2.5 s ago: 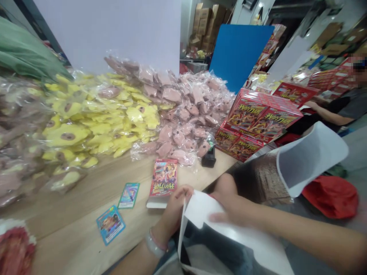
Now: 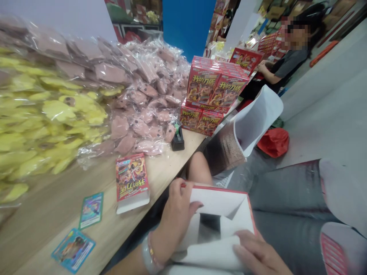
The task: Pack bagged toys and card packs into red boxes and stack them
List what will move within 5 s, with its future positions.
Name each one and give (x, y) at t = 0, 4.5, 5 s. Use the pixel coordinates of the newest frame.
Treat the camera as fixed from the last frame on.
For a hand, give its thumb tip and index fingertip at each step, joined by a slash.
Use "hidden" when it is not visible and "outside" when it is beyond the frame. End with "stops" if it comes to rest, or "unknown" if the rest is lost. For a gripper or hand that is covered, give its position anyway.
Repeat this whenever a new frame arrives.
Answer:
large red display box with white interior: (215, 225) (234, 43) hidden
left hand: (197, 201)/(194, 185) (210, 20)/(222, 48) outside/(18, 108)

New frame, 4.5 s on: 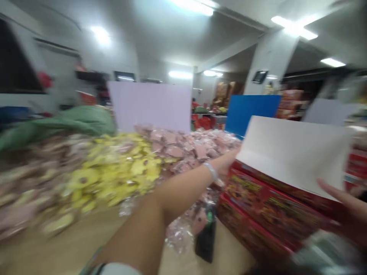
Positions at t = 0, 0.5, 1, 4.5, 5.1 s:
bunch of bagged pink and yellow toys: hidden hidden (42, 149) (68, 153) (43, 169)
left hand: (256, 146)/(273, 165) (116, 177)/(124, 176) unknown

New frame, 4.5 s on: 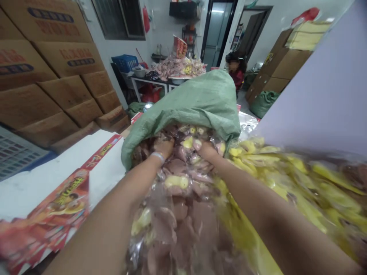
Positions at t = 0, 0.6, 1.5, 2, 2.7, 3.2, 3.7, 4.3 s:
bunch of bagged pink and yellow toys: (183, 151) (184, 216) outside outside outside stops
left hand: (175, 149)/(174, 144) (170, 199)/(167, 196) outside unknown
right hand: (197, 149)/(199, 145) (203, 213)/(196, 198) outside outside outside unknown

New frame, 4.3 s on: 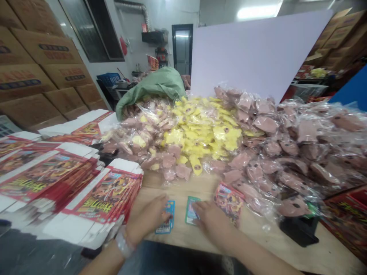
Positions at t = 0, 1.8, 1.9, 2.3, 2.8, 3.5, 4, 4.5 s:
small red toy box: (228, 203) (233, 215) (230, 219) (244, 192) (235, 224) (237, 253) outside outside
stack of green card packs: (193, 211) (187, 219) stops
handful of card packs with a bagged toy: hidden hidden (246, 190) (299, 209) (264, 223) hidden hidden hidden
left hand: (169, 210)/(171, 195) (229, 209)/(250, 214) (223, 215)/(248, 227) (234, 213)/(243, 179) (231, 240)/(235, 198) outside/(222, 221) outside/(228, 256) outside/(212, 239)

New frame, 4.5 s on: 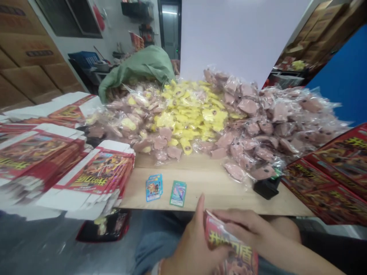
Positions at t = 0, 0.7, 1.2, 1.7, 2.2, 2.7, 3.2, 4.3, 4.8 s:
small red toy box: (229, 246) (232, 258) (241, 179) (238, 179) (241, 183) (233, 181) hidden outside outside
small red toy box: hidden hidden hidden hidden (101, 168) (200, 157) outside outside (297, 182)
left hand: (225, 252)/(199, 196) (228, 260)/(208, 200) (238, 182)/(248, 175) (235, 179)/(244, 169) (231, 192)/(232, 166) unknown
right hand: (225, 225)/(212, 215) (231, 260)/(211, 234) (277, 175)/(273, 182) (254, 182)/(251, 194) (242, 190)/(245, 183) (231, 180)/(231, 172) unknown

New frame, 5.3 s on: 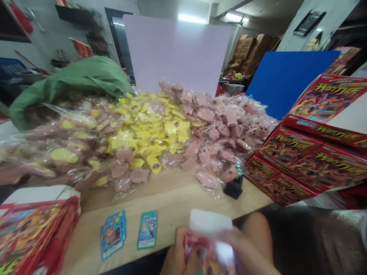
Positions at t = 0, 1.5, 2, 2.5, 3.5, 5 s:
small red toy box: (209, 248) (206, 195) (202, 190) (206, 192) hidden (182, 202)

